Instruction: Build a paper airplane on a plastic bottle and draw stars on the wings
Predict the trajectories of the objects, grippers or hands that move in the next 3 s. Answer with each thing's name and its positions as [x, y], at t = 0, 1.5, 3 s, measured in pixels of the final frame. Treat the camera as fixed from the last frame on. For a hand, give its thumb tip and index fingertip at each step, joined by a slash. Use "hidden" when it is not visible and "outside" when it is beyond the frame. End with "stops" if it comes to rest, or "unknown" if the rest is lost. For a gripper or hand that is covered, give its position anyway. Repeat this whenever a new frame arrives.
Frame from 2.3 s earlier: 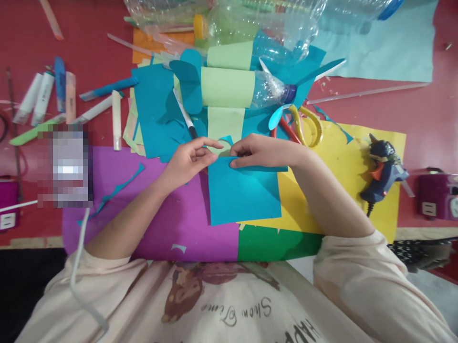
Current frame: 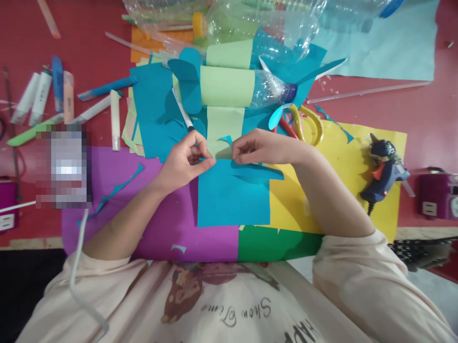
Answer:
blue paper sheet: [234, 193] [228, 197] [250, 183]
left hand: [219, 162]/[199, 155] [215, 167]/[215, 171] [229, 177]/[239, 155]
right hand: [234, 164]/[241, 166] [237, 166]/[241, 169] [249, 153]/[256, 158]

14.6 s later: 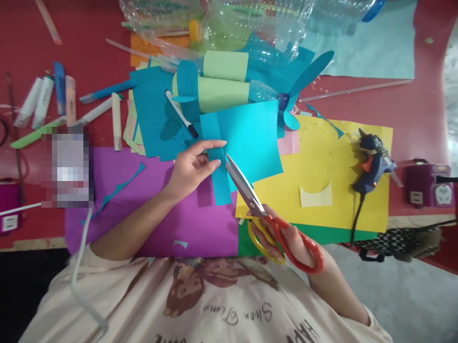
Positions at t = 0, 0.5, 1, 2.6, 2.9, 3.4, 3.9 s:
blue paper sheet: [245, 145] [252, 188] [255, 188] [252, 189] [253, 175] [259, 179] [259, 179]
small blue paper strip: hidden hidden hidden hidden [215, 192] [202, 170] [202, 170]
red and yellow scissors: hidden hidden [289, 213] hidden [318, 196] [304, 185] [300, 179]
left hand: [222, 162]/[226, 145] [227, 186]/[239, 173] [224, 187]/[237, 175] [224, 187]/[239, 171] [222, 178]/[235, 158] [193, 136]/[188, 126] [198, 120]/[185, 67]

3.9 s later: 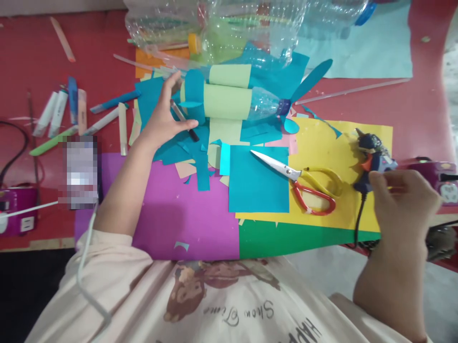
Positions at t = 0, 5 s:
dark blue glue gun: [373, 160] [287, 163]
right hand: [366, 177]/[373, 182] [267, 177]/[269, 185]

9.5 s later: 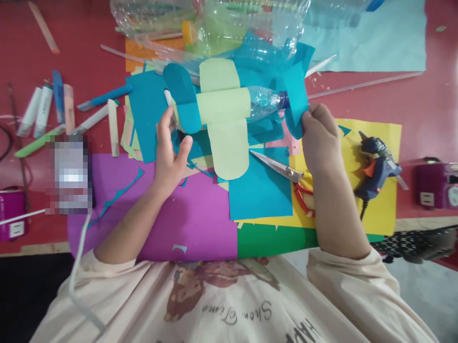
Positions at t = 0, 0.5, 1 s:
small blue paper strip: [297, 100] [307, 121] [278, 127]
plastic bottle airplane with paper wings: [230, 106] [239, 129] [238, 128]
left hand: [192, 139]/[183, 107] [196, 143]/[188, 120] [205, 158]/[208, 138]
right hand: [301, 116]/[302, 122] [327, 124]/[317, 128] [305, 131]/[305, 141]

